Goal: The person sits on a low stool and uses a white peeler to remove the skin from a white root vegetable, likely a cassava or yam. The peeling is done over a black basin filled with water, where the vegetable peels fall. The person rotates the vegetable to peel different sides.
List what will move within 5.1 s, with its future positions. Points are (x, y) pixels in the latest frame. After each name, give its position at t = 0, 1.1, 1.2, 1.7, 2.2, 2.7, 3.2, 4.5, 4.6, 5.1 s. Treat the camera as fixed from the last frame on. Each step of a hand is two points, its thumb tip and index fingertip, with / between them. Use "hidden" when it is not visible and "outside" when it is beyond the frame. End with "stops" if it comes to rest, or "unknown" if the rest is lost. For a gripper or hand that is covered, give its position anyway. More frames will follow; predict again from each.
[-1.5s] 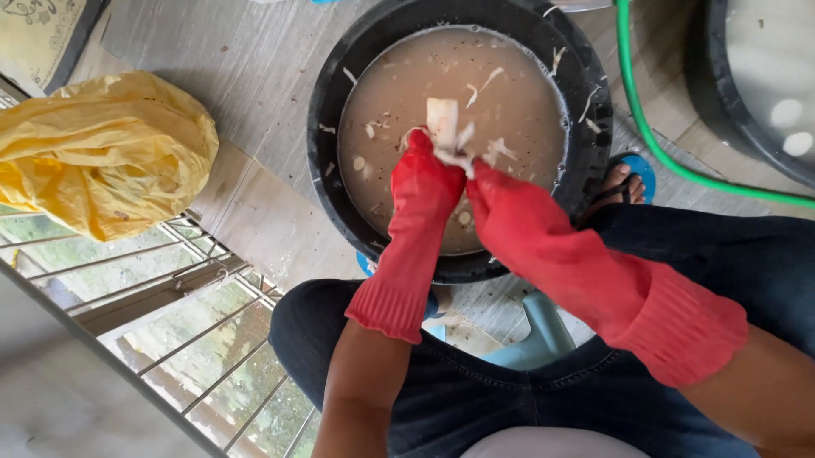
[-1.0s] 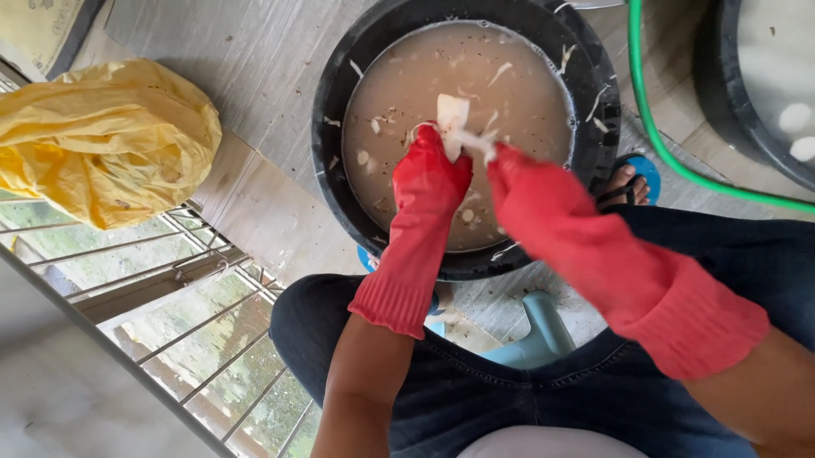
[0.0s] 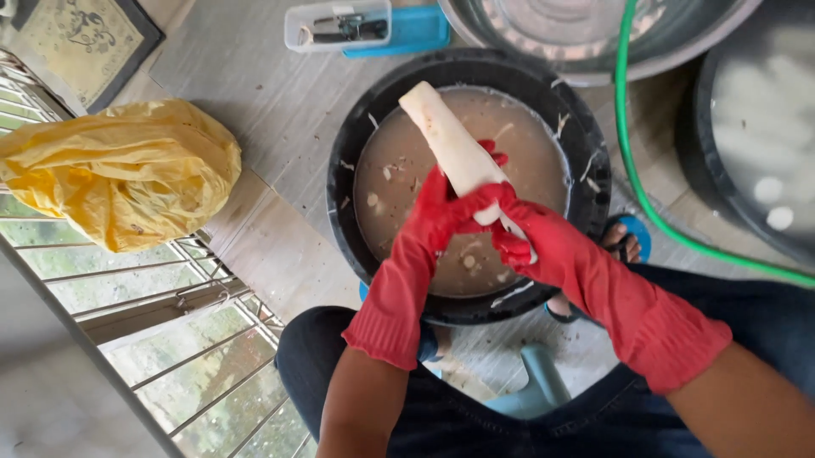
white root vegetable: (466, 163) (485, 174) (472, 170) (475, 180) (475, 182) (472, 176) (479, 174) (452, 179) (443, 177) (449, 182)
white peeler: (516, 232) (519, 143) (497, 176) (496, 181) (501, 184) (505, 163) (517, 151) (516, 165) (510, 178) (511, 184)
left hand: (498, 186)/(484, 139) (497, 216)/(472, 156) (489, 203)/(464, 154) (497, 208)/(452, 166) (477, 209)/(455, 165) (465, 211)/(447, 150) (469, 197)/(448, 161) (438, 208)/(443, 176) (438, 204)/(441, 167) (438, 209)/(448, 177)
right hand: (494, 185)/(489, 224) (523, 168)/(521, 169) (505, 195)/(504, 198) (503, 201)/(498, 210) (507, 192)/(507, 203) (516, 170)/(513, 206) (517, 175)/(510, 196) (552, 190)/(529, 159) (549, 202)/(524, 173) (549, 201)/(520, 171)

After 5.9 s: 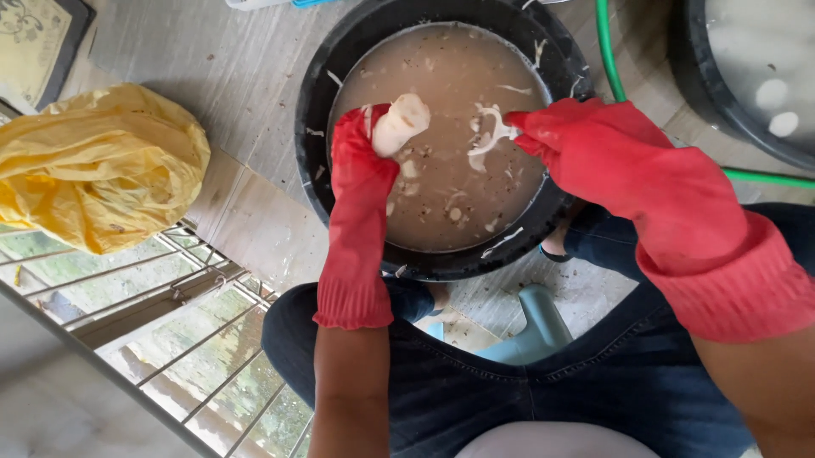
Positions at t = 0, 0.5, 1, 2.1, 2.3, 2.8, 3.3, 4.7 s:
white root vegetable: (393, 132) (418, 146) (419, 147) (402, 129) (410, 133) (412, 136) (406, 131) (381, 129)
white peeler: (498, 130) (477, 140) (476, 133) (470, 112) (457, 126) (468, 119) (450, 158) (492, 156)
left hand: (394, 150)/(402, 118) (408, 166)/(411, 136) (416, 164)/(428, 136) (410, 154)/(392, 123) (403, 156)/(397, 121) (412, 158)/(410, 123) (409, 157)/(404, 122) (391, 150)/(365, 112)
right hand: (535, 131)/(523, 128) (534, 178)/(548, 174) (541, 157)/(491, 126) (480, 122)/(484, 123) (475, 151)/(464, 126) (491, 129)/(477, 114) (490, 153)/(466, 139) (487, 133)/(504, 118)

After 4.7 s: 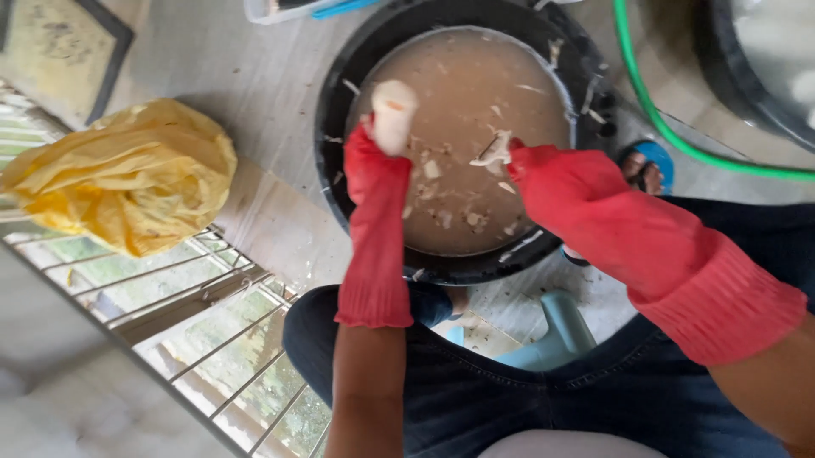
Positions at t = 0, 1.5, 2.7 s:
white peeler: (499, 151) (518, 152) (493, 129)
right hand: (493, 128)/(511, 111) (521, 145)/(525, 140) (509, 130)/(516, 142)

